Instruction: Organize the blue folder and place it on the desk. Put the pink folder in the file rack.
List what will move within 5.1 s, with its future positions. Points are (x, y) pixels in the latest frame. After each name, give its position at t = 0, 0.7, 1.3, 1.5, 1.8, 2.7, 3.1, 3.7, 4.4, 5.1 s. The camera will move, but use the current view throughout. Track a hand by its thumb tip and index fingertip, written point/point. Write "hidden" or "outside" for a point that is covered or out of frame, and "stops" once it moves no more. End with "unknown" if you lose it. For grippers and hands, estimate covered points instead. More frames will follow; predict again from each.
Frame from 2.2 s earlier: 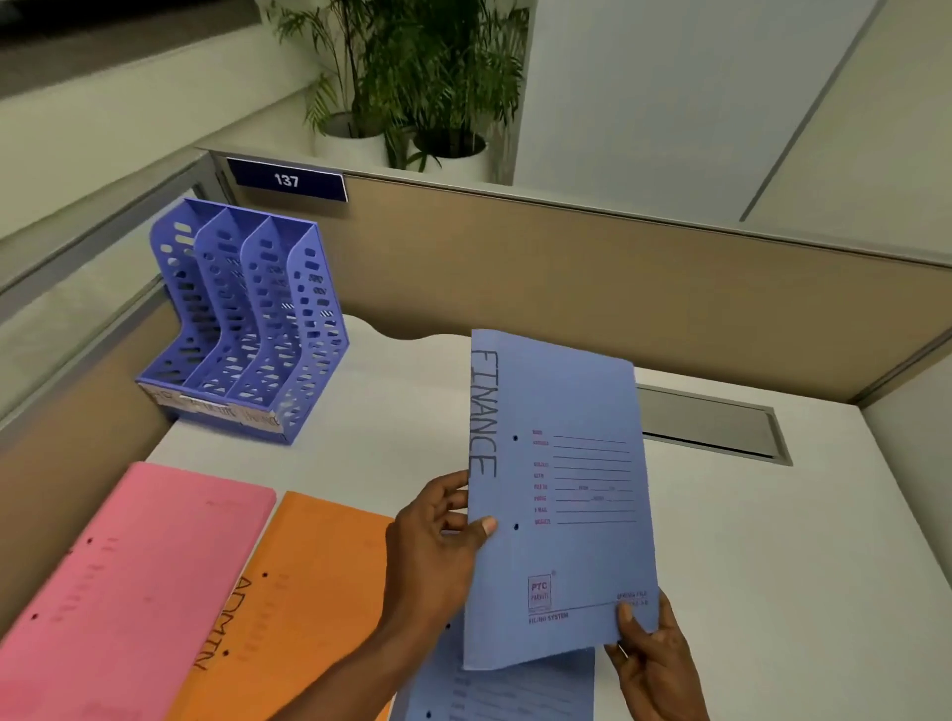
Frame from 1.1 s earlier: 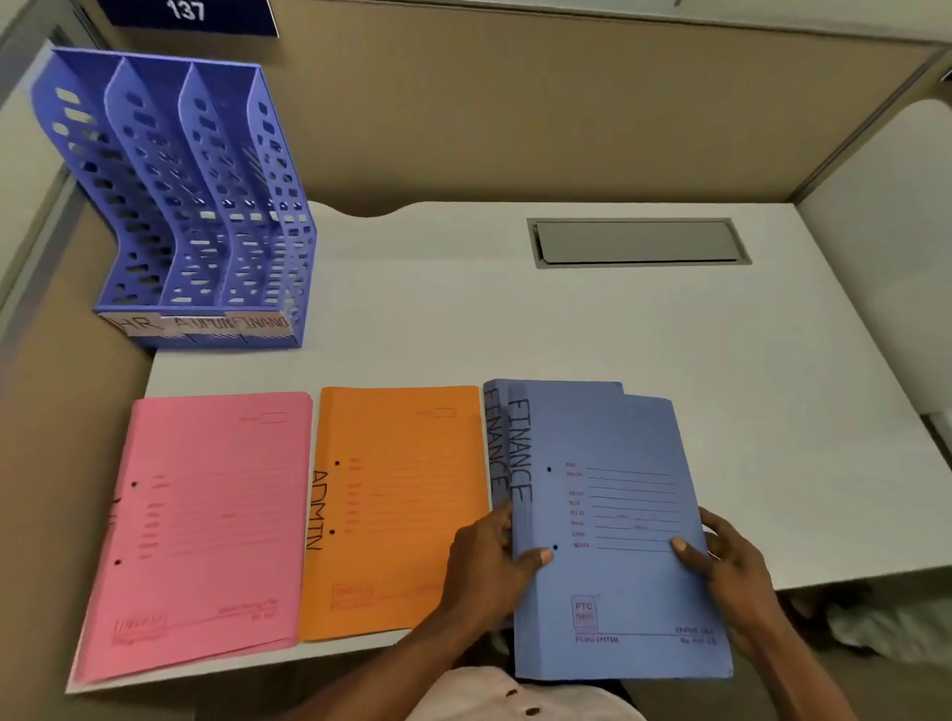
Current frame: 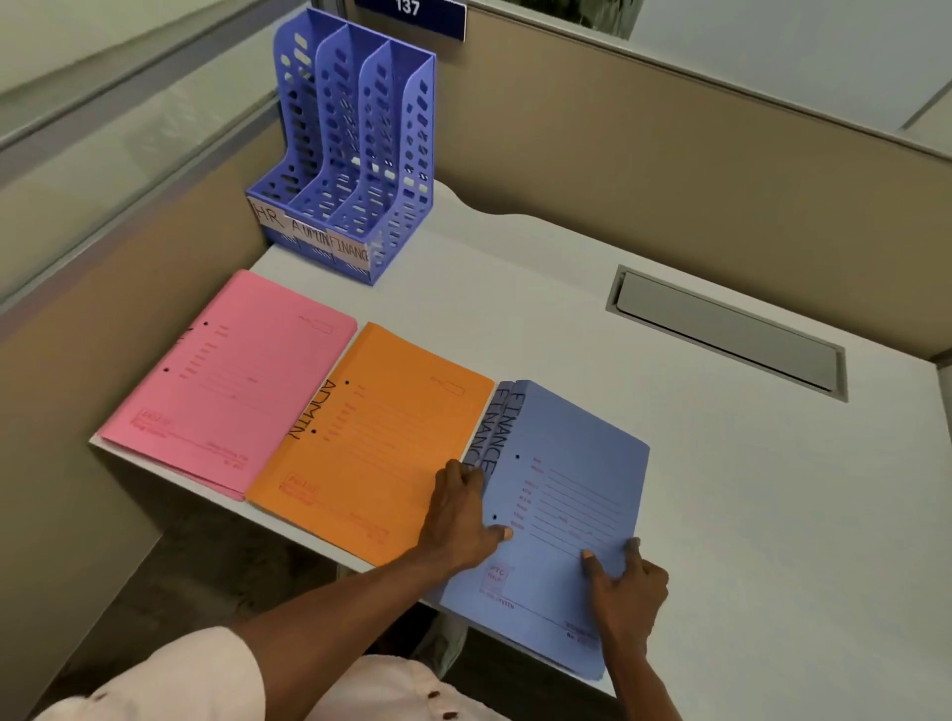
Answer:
blue FINANCE folder: (558, 516) (555, 516) (548, 477) stops
pink HR folder: (238, 379) (238, 379) (238, 379) (238, 379) (243, 377) (239, 370) (233, 351) (298, 286) (230, 12) outside
left hand: (512, 527)/(485, 481) (437, 515)/(419, 477) (234, 439)/(204, 427) (198, 408)/(168, 394) (179, 394)/(149, 369) (170, 366)/(144, 343) (167, 342)/(129, 312) (138, 299)/(133, 270) (73, 68)/(68, 78) (192, 94)/(180, 92)
right hand: (580, 538)/(621, 541) (558, 551)/(598, 525) (366, 486)/(367, 470) (299, 461)/(301, 448) (251, 422)/(274, 400) (230, 432)/(268, 402) (230, 391)/(273, 378) (343, 273)/(319, 297) outside outside

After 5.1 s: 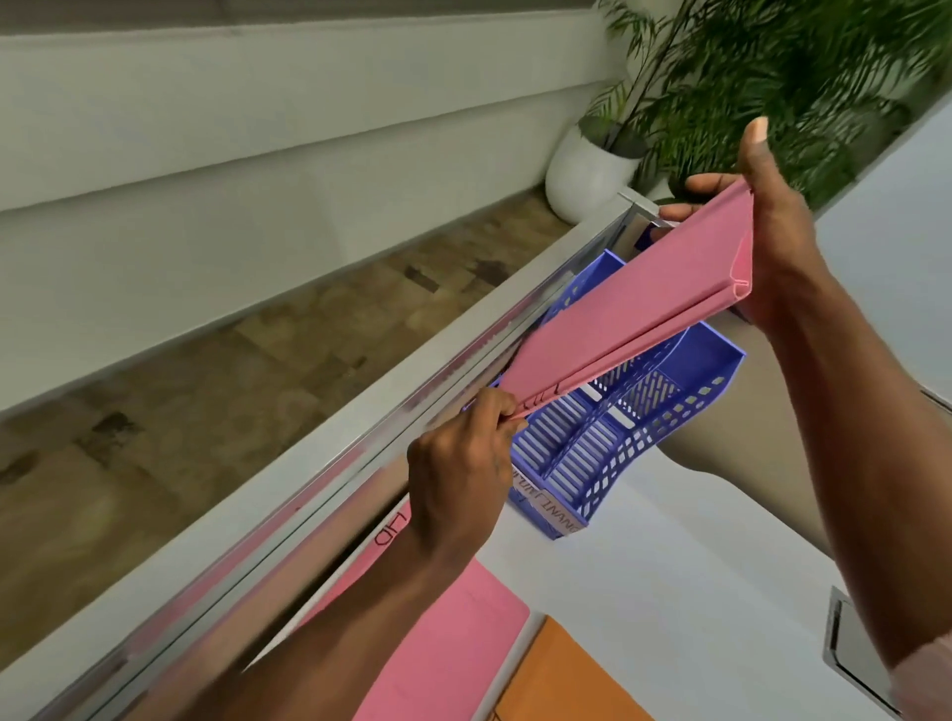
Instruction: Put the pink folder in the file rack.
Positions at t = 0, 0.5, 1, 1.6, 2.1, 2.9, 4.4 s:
pink HR folder: (640, 305) (659, 290) (613, 277) (599, 288) (584, 303) (552, 340) (574, 369)
pink HR folder: (439, 639) (439, 639) (439, 639) (439, 639) (439, 639) (439, 639) (401, 670)
left hand: (519, 419)/(504, 409) (526, 405)/(513, 402) (542, 373)/(517, 355) (549, 356)/(517, 327) (526, 375)/(503, 348) (512, 392)/(495, 380) (318, 679)/(298, 661)
right hand: (753, 122)/(687, 192) (800, 93)/(717, 176) (704, 127)/(680, 190) (701, 141)/(681, 222) (655, 159)/(666, 228) (600, 237)/(626, 262) (473, 687)/(489, 673)

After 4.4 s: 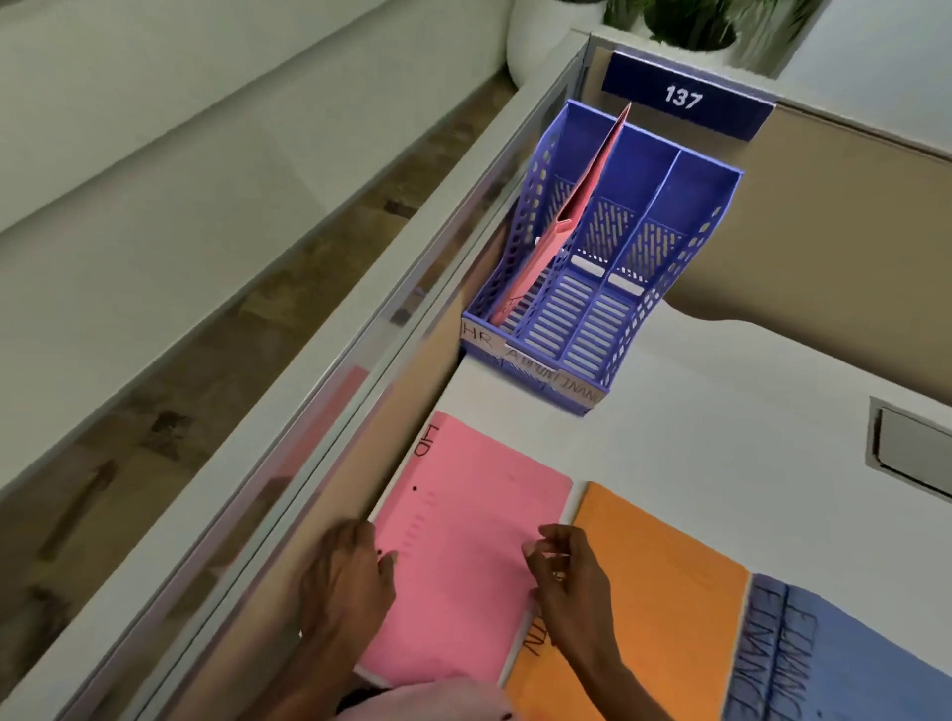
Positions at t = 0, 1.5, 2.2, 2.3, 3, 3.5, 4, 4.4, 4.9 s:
pink HR folder: (461, 550) (509, 537) (539, 501) (563, 468) (613, 240) (568, 148) (556, 148) (554, 161) (551, 203)
left hand: (393, 571)/(371, 560) (486, 612)/(474, 562) (498, 610)/(497, 584) (502, 594)/(495, 566) (528, 367)/(496, 350) (517, 291)/(480, 280) (516, 261)/(488, 240) (512, 273)/(485, 252) (523, 278)/(490, 259)
right hand: (526, 549)/(540, 536) (543, 517)/(533, 549) (633, 433)/(589, 428) (670, 388)/(602, 396) (754, 41)/(661, 114) outside/(625, 37) outside/(633, 16) (619, 3)/(624, 39) (599, 77)/(624, 85)

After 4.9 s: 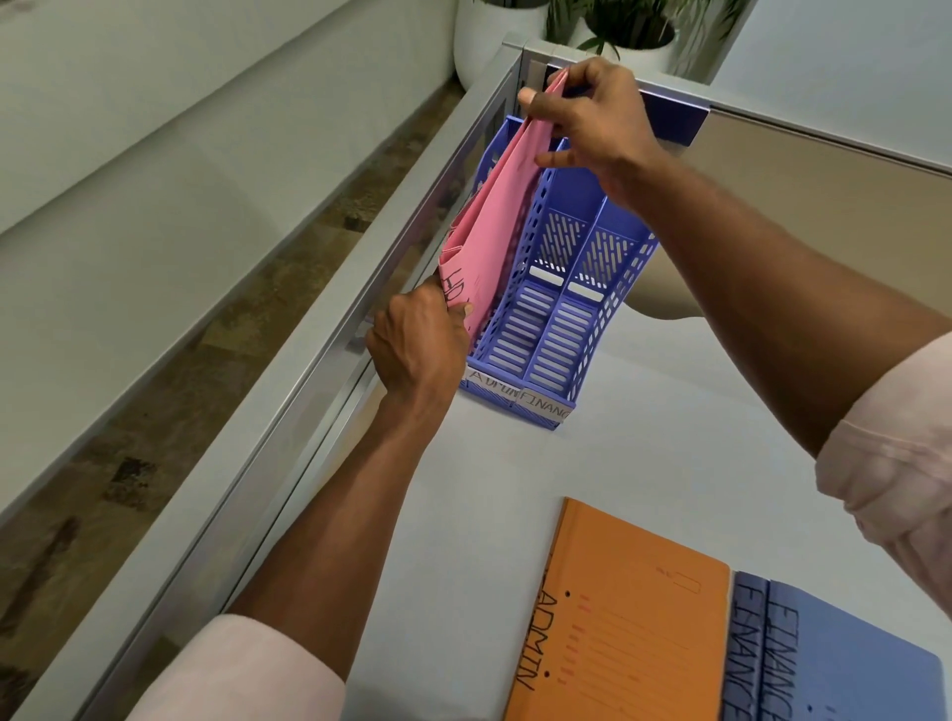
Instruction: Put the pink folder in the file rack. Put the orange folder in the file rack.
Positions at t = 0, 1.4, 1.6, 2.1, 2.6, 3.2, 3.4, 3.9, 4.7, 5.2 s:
orange ADMIN folder: (628, 624) (628, 624) (628, 624) (628, 624) outside outside outside outside outside outside
left hand: (471, 306)/(436, 288) (471, 313)/(455, 311) (466, 377)/(451, 373) (529, 600)/(503, 592) (563, 709)/(525, 653) (572, 717)/(562, 660) outside/(571, 663) outside outside outside
right hand: (525, 97)/(553, 101) (518, 173)/(544, 163) (553, 256)/(573, 237) (644, 625)/(646, 617) outside/(684, 699) outside/(671, 707) outside/(680, 700) (719, 673)/(704, 661) (769, 622)/(693, 599) (756, 624)/(698, 601)

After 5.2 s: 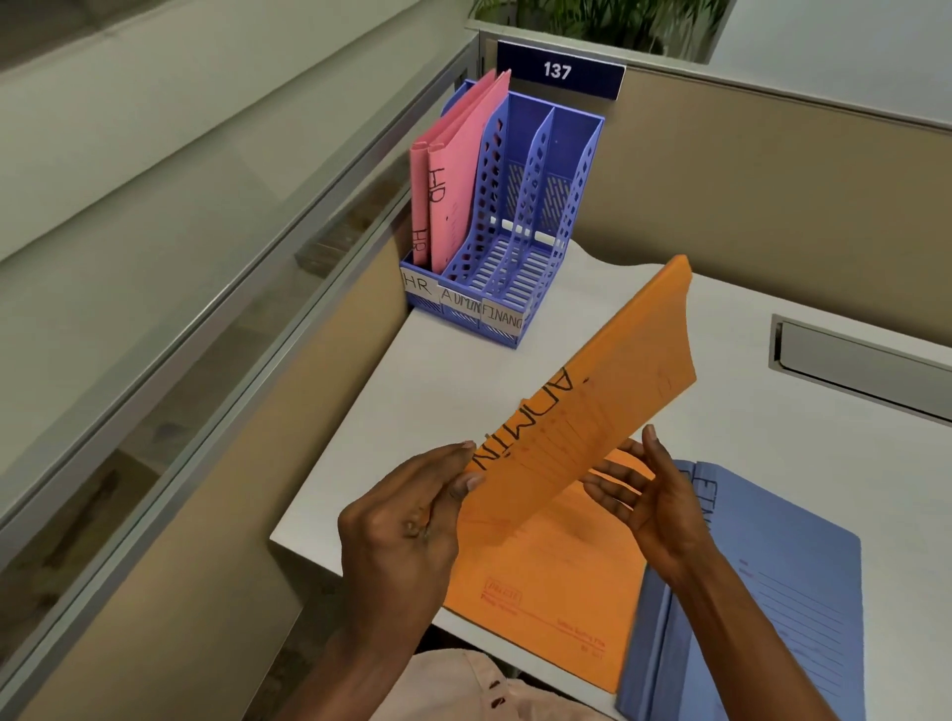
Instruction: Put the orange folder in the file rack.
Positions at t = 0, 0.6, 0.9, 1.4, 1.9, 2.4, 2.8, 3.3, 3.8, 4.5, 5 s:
orange ADMIN folder: (580, 409) (540, 313) (486, 268) (457, 116) (470, 112) (484, 131) (478, 165) (478, 180) (476, 177) (483, 182) (483, 182)
orange ADMIN folder: (550, 572) (550, 572) (550, 572) (550, 572) (550, 572) (550, 572) (550, 572) (550, 572) (550, 572) (550, 572) (562, 493)
left hand: (466, 485)/(464, 452) (421, 392)/(420, 364) (402, 361)/(397, 333) (419, 212)/(403, 206) (449, 209)/(434, 201) (460, 206)/(444, 195) (463, 212)/(437, 212) (451, 199)/(434, 200) (445, 204)/(431, 214) (493, 477)/(464, 462) (501, 533)/(477, 519)
right hand: (639, 432)/(610, 442) (606, 300)/(583, 321) (543, 195)/(537, 220) outside/(490, 27) outside/(508, 10) outside/(527, 19) (517, 41)/(528, 56) (486, 88)/(500, 77) (496, 101)/(499, 86) (639, 497)/(632, 488) (612, 564)/(641, 546)

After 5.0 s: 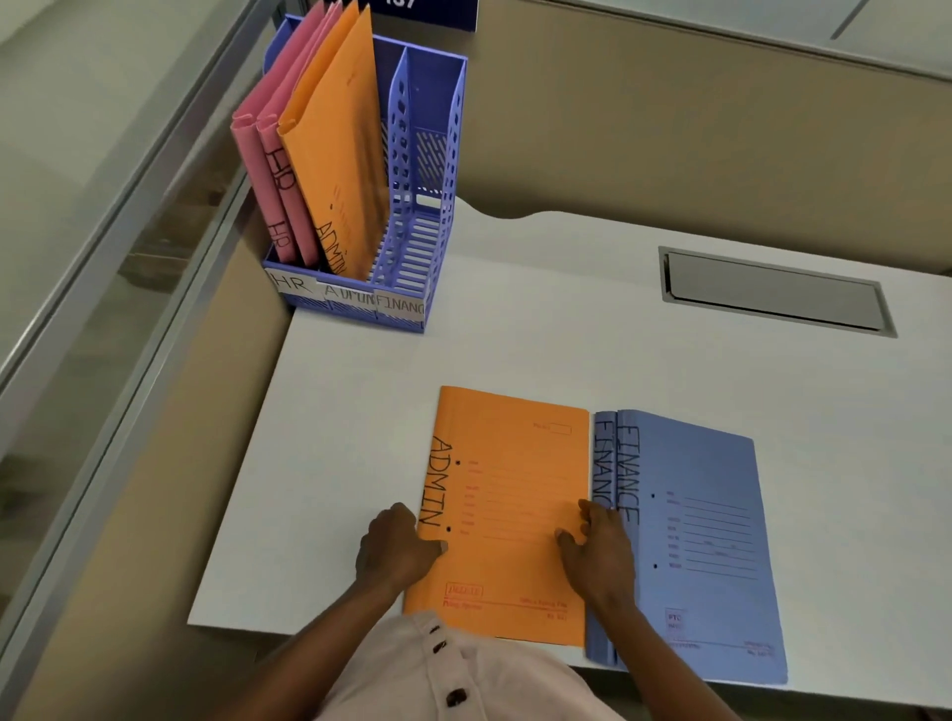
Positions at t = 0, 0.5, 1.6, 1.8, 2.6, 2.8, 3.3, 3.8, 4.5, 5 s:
orange ADMIN folder: (506, 510) (519, 510) (454, 456) (445, 467) (433, 438) (442, 420) (413, 387) (303, 190) (262, 37) (313, 48)
left hand: (449, 540)/(422, 533) (460, 537)/(431, 518) (397, 516)/(384, 486) (388, 525)/(377, 497) (375, 530)/(331, 477) (382, 538)/(344, 478) (378, 519)/(334, 461) (311, 381)/(264, 345) (306, 211)/(283, 222) (340, 204)/(309, 218)
right hand: (561, 531)/(583, 505) (550, 536)/(567, 528) (510, 444)/(505, 443) (515, 443)/(497, 440) (505, 426)/(502, 398) (516, 402)/(511, 381) (551, 246)/(507, 278) outside/(363, 45) outside outside

